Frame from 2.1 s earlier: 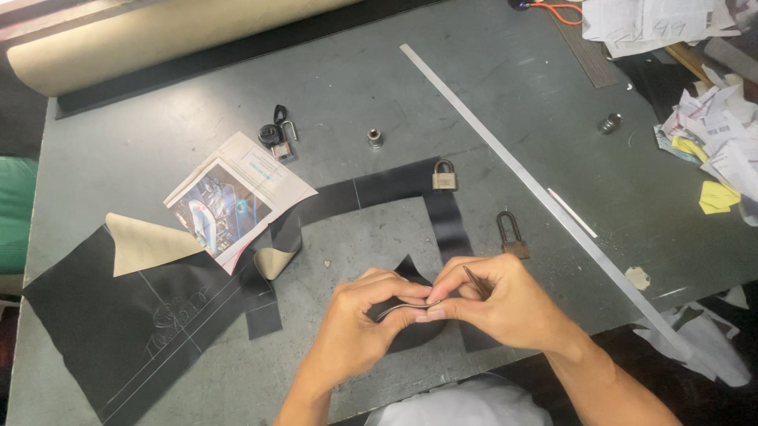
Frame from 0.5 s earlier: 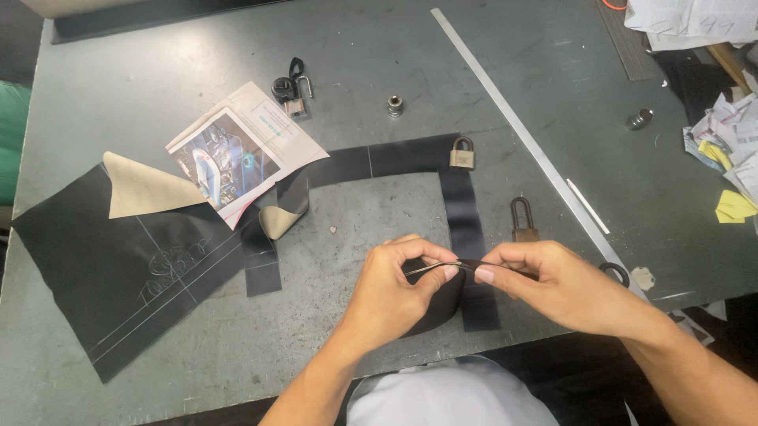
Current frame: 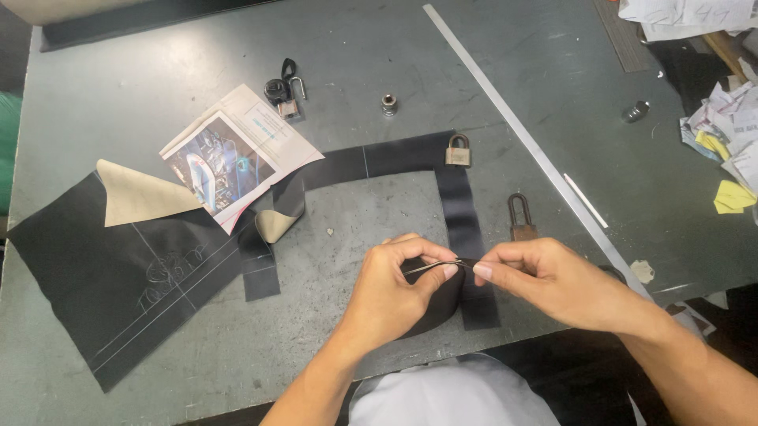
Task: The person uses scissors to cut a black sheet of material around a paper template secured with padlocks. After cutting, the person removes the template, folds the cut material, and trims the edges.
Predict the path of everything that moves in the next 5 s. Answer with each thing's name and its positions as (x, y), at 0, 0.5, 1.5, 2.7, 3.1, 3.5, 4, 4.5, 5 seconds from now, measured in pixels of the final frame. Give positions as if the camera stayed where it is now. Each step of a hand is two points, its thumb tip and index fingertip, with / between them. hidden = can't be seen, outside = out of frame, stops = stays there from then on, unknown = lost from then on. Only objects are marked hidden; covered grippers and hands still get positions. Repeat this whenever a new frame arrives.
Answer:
cut black leather piece with beige backing: (436, 301) (438, 303) (440, 304) (488, 302) (410, 313) (369, 325) (331, 318) (325, 306) (319, 297)
scissors with red and black handles: (521, 269) (521, 271) (518, 272) (564, 285) stops
brass padlock with short shackle: (457, 153) (457, 153) (457, 153) (457, 153) (457, 153) (457, 153) (457, 153) (460, 152) (478, 157)
left hand: (454, 270)/(455, 262) (455, 272)/(456, 264) (457, 273)/(458, 264) (478, 283)/(479, 273) (338, 331)/(324, 318) (296, 363)/(284, 353) (249, 343)/(246, 332) (254, 331)/(251, 326) (259, 321)/(261, 319)
right hand: (481, 273)/(479, 289) (481, 275)/(482, 291) (482, 269)/(487, 294) (503, 275)/(496, 255) (487, 287)/(478, 261) (476, 287)/(470, 261) (463, 216)/(458, 198) (447, 177)/(448, 151) (472, 172)/(470, 158)

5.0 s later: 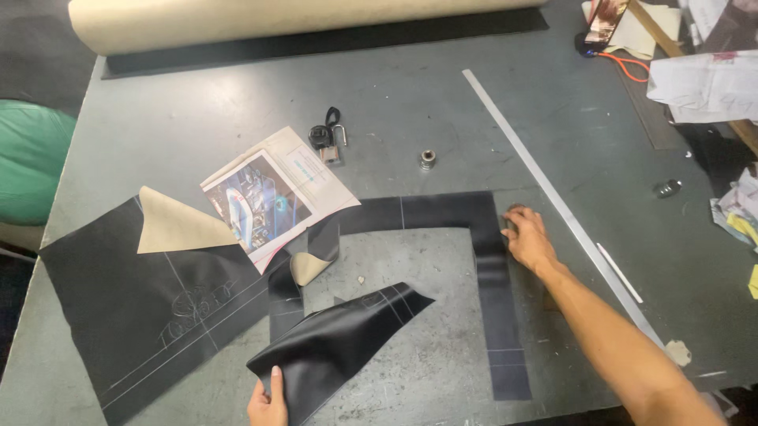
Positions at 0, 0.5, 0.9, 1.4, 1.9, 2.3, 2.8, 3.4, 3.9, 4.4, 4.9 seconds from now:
cut black leather piece with beige backing: (338, 343) (328, 341) (329, 339) (365, 305) (367, 299) stops
brass padlock with short shackle: (516, 219) (559, 236) (568, 248) stops
left hand: (275, 365)/(276, 362) (268, 359)/(265, 357) (301, 348)/(291, 342) (390, 354)/(391, 349) (389, 346)/(394, 345) stops
right hand: (506, 229)/(504, 215) (546, 258)/(554, 235) (507, 345)/(507, 322) (506, 347)/(508, 326) (511, 344)/(513, 323) stops

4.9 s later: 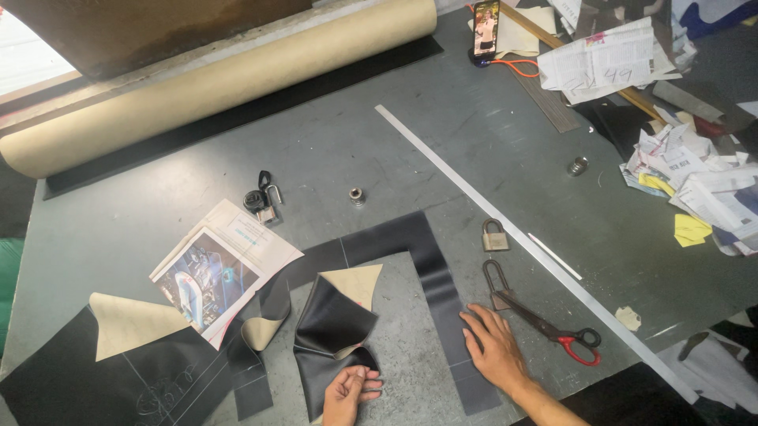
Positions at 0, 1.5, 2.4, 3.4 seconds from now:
cut black leather piece with beige backing: (335, 331) (334, 327) (334, 320) (309, 323)
left hand: (361, 370)/(370, 368) (360, 364)/(369, 364) (360, 361)/(370, 361) (202, 365)/(183, 352)
right hand: (465, 333)/(463, 314) (465, 327)/(463, 309) (465, 323)/(461, 305) (446, 313)/(443, 294)

